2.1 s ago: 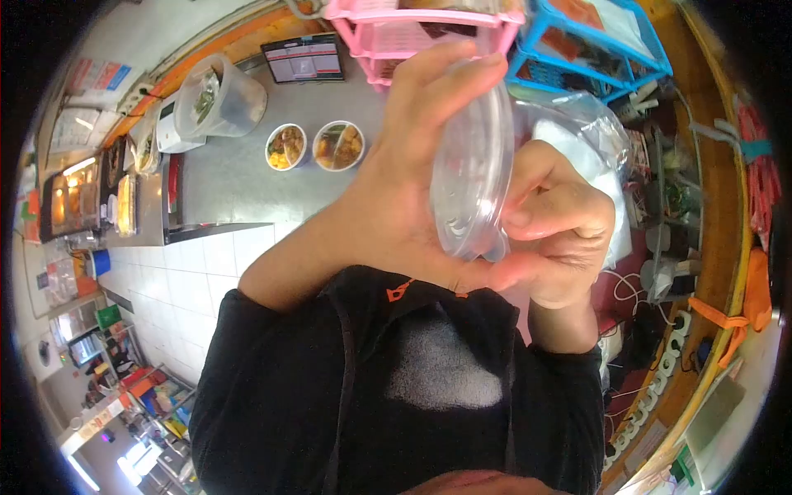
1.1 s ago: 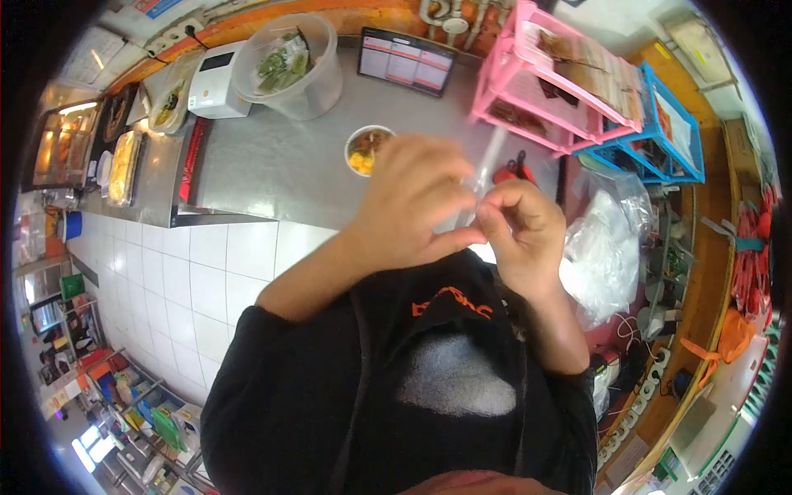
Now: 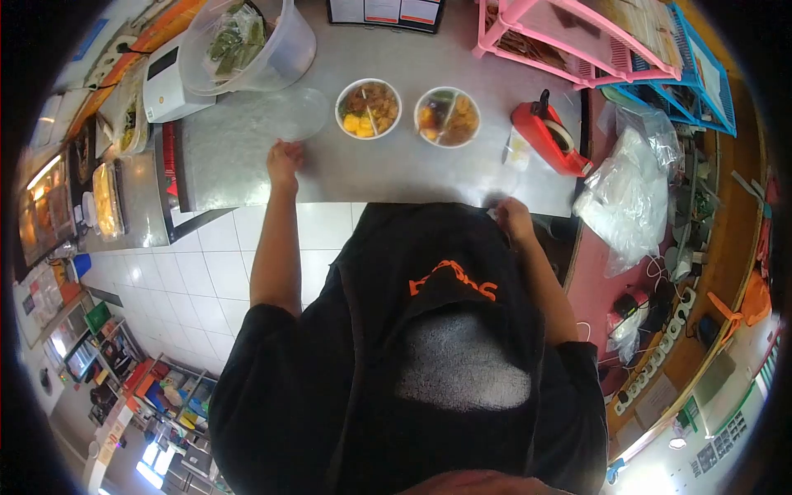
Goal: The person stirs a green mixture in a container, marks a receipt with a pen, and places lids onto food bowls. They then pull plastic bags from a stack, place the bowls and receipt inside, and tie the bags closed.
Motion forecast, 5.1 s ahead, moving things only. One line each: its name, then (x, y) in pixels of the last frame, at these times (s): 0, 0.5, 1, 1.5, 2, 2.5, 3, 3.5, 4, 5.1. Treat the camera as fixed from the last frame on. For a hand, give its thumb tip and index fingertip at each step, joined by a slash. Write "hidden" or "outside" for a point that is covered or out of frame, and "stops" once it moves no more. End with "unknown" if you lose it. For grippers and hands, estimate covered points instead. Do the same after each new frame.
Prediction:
paper bowl of meat and yellow egg: (368, 109) (370, 108) (355, 147) (348, 149) (354, 146) (345, 149) (359, 146) (367, 147) (377, 157) (384, 162)
clear round plastic lid: (495, 210) (508, 170) (485, 162) (340, 149) (387, 136) (341, 148) (355, 144) (364, 144) (376, 154) (383, 161)
left hand: (279, 138)/(287, 139) (338, 111)/(338, 104) (335, 183)/(337, 184) (320, 141)/(328, 135) (344, 167)/(341, 152) (321, 140)/(310, 123) (358, 152)/(339, 117) (375, 158)/(362, 120) (384, 176)/(371, 129) (385, 177)/(367, 131)
right hand: (507, 196)/(500, 203) (490, 176)/(529, 148) (465, 184)/(506, 133) (348, 174)/(335, 117) (379, 159)/(395, 92) (349, 173)/(340, 116) (355, 148)/(372, 117) (377, 121)/(372, 121) (389, 144)/(390, 141) (400, 165)/(405, 162)

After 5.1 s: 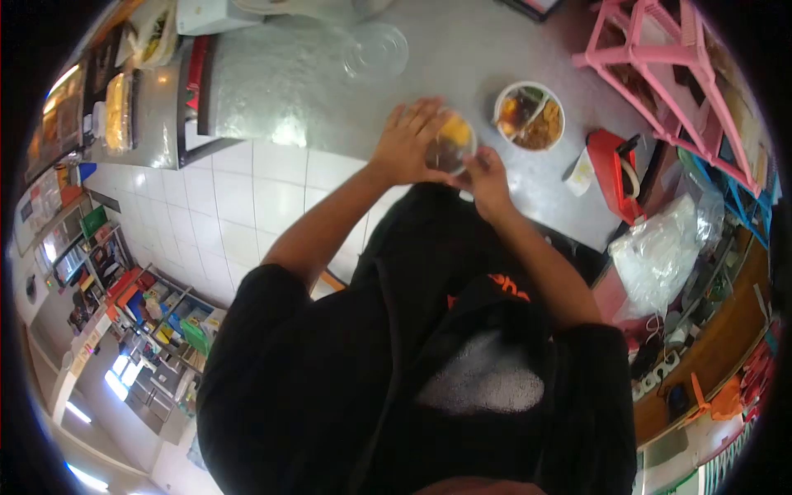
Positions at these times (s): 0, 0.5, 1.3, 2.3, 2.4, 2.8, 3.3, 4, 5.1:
clear round plastic lid: (375, 52) (372, 45) (682, 396) (702, 392) (702, 389) (700, 385) (700, 373) (674, 355) (654, 303)
left hand: (446, 159)/(442, 103) (381, 70)/(376, 65) (652, 409)/(718, 431) (711, 430)/(736, 367) (714, 425)/(734, 362) (713, 424)/(733, 352) (720, 404)/(734, 346) (688, 366)/(692, 368) (587, 244)/(593, 243)
right hand: (465, 150)/(469, 147) (518, 207)/(520, 194) (662, 428)/(698, 412) (670, 430)/(681, 427) (668, 430)/(679, 426) (669, 428)/(680, 423) (681, 408)/(685, 409) (687, 362)/(685, 362) (724, 315)/(721, 310)

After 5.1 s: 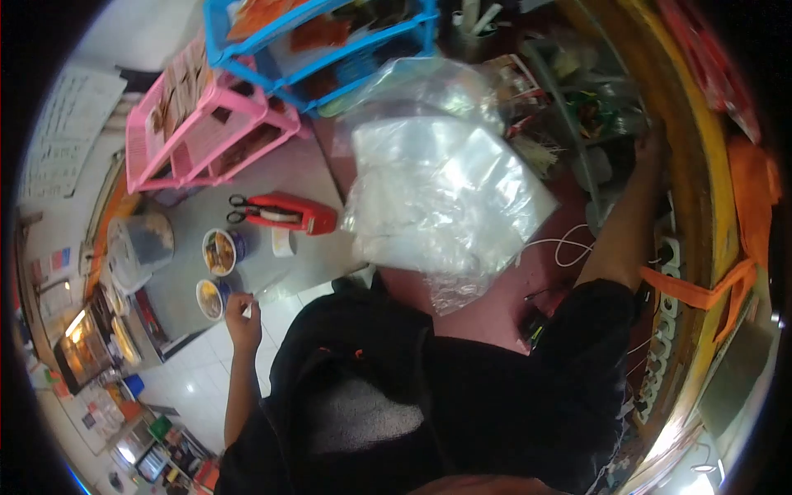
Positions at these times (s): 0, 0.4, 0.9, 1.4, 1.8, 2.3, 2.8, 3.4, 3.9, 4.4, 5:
paper bowl of brown food and greens: (222, 252) (222, 252) (222, 252) (219, 255) (214, 256) (219, 253) (222, 251) (213, 254) (217, 253) (225, 273) (210, 281)
clear round plastic lid: (286, 308) (273, 293) (209, 280) (194, 268) (189, 269) (200, 263) (206, 257) (201, 259) (209, 255) (220, 274) (210, 281)
left hand: (254, 299)/(252, 297) (275, 301)/(271, 300) (244, 302)/(234, 291) (204, 267)/(208, 262) (202, 262)/(206, 257) (210, 252)/(212, 248) (207, 251)/(205, 236) (224, 267)/(205, 238) (230, 261)/(217, 232) (245, 289)/(223, 251) (247, 262)/(234, 235)
right hand: (657, 117)/(650, 119) (305, 314)/(281, 249) (236, 286)/(216, 238) (221, 273)/(197, 239) (218, 275)/(195, 238) (213, 264)/(204, 232) (217, 224)/(221, 226) (226, 236)/(231, 236) (230, 228)/(231, 230) (243, 255)/(248, 254) (280, 242)/(288, 218)

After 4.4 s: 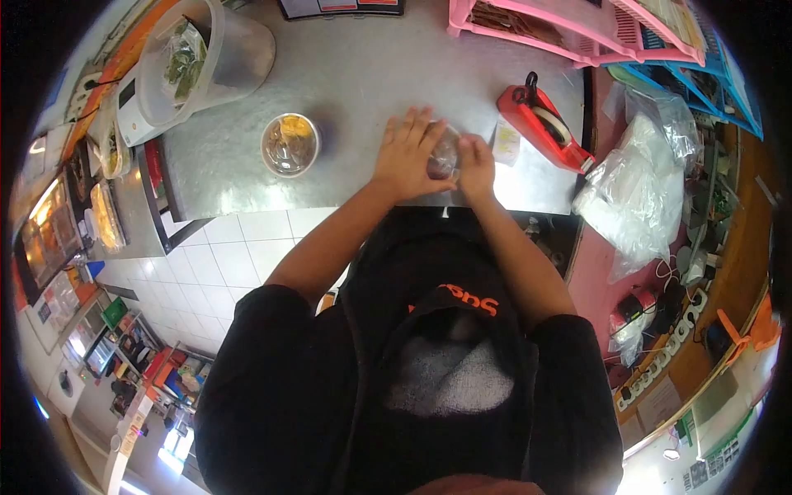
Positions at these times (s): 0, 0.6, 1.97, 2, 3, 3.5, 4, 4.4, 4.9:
paper bowl of meat and yellow egg: (291, 145) (291, 145) (291, 145) (291, 145) (291, 145) (291, 145) (342, 143) (387, 148) (443, 158)
paper bowl of brown food and greens: (441, 151) (422, 153) (422, 153) (422, 153) (422, 153) (422, 153) (451, 165) (436, 170) (446, 166)
clear round plastic lid: (290, 145) (290, 145) (290, 145) (290, 145) (290, 145) (290, 145) (340, 144) hidden hidden
clear round plastic lid: (441, 150) (422, 153) (422, 153) (422, 153) (422, 153) (422, 153) (450, 165) (436, 171) (454, 171)
white paper receipt: (506, 142) hidden (497, 192) (484, 185) (435, 156) (435, 156) (467, 163) (451, 167) (463, 172)
left hand: (450, 183)/(445, 118) (508, 158)/(495, 112) (475, 231)/(485, 153) (468, 217)/(473, 147) (425, 194)/(418, 149) (327, 161)/(287, 144) (310, 140)/(310, 129) (393, 151)/(400, 136) (393, 150)/(357, 123)
right hand: (459, 136)/(456, 137) (556, 160)/(602, 156) (560, 173)/(560, 176) (561, 177)/(562, 180) (466, 160)/(485, 154) (498, 163)/(507, 157) (487, 158)/(489, 165) (476, 166)/(483, 171) (663, 253)/(676, 256)

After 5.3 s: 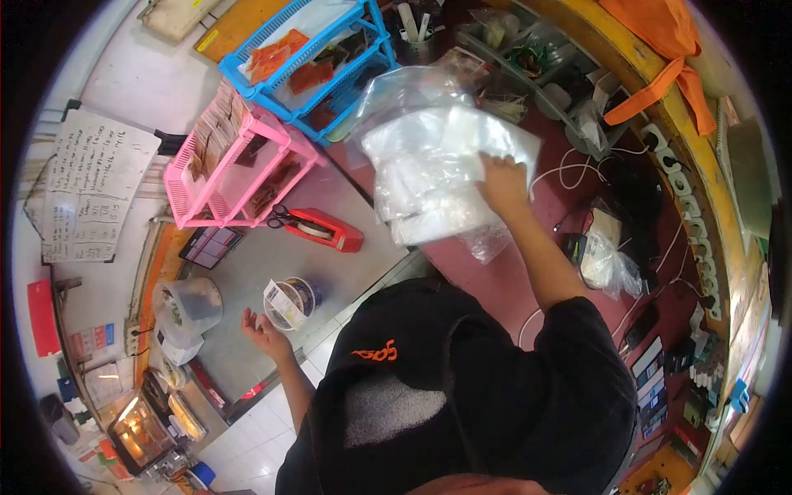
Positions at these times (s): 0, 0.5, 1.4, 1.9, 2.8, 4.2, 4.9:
clear plastic bag: (455, 167) (457, 168) (454, 172) (478, 154) (356, 191) (216, 374) (246, 367)
left hand: (260, 312)/(246, 307) (311, 283)/(290, 273) (330, 279)/(315, 269) (339, 258)/(323, 244) (220, 205)/(224, 195) (177, 380)/(176, 378) (227, 387)/(225, 388)
right hand: (484, 177)/(484, 164) (489, 161)/(482, 154) (484, 176)/(483, 176) (522, 91)/(520, 93) (419, 119)/(396, 101) (200, 391)/(204, 395) (235, 374)/(237, 375)

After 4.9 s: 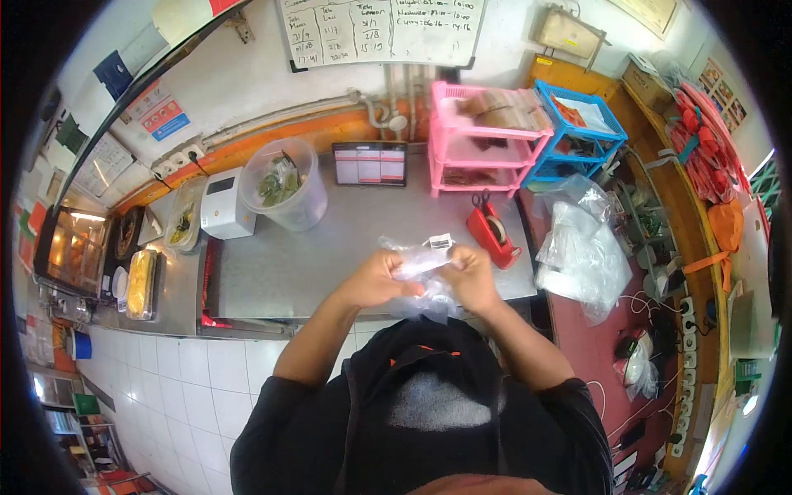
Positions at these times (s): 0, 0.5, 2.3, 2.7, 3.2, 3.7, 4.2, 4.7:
clear plastic bag: (421, 275) (420, 243) (516, 233) (561, 267) (570, 275) (567, 283) stops
clear plastic packet of white items: hidden hidden hidden (661, 281) (661, 281) (650, 286) (675, 265) (649, 271)
left hand: (417, 273)/(407, 272) (355, 231)/(335, 242) (479, 240)/(503, 229) (580, 258)/(566, 238) (593, 272)/(587, 264) (594, 277)/(588, 269) (599, 277)/(592, 271) (617, 276)/(609, 265)
right hand: (439, 267)/(453, 268) (497, 244)/(500, 246) (562, 221)/(565, 205) (611, 286)/(610, 280) (668, 280)/(675, 275) (655, 272)/(661, 271) (681, 273)/(684, 272) (653, 270)/(644, 258)

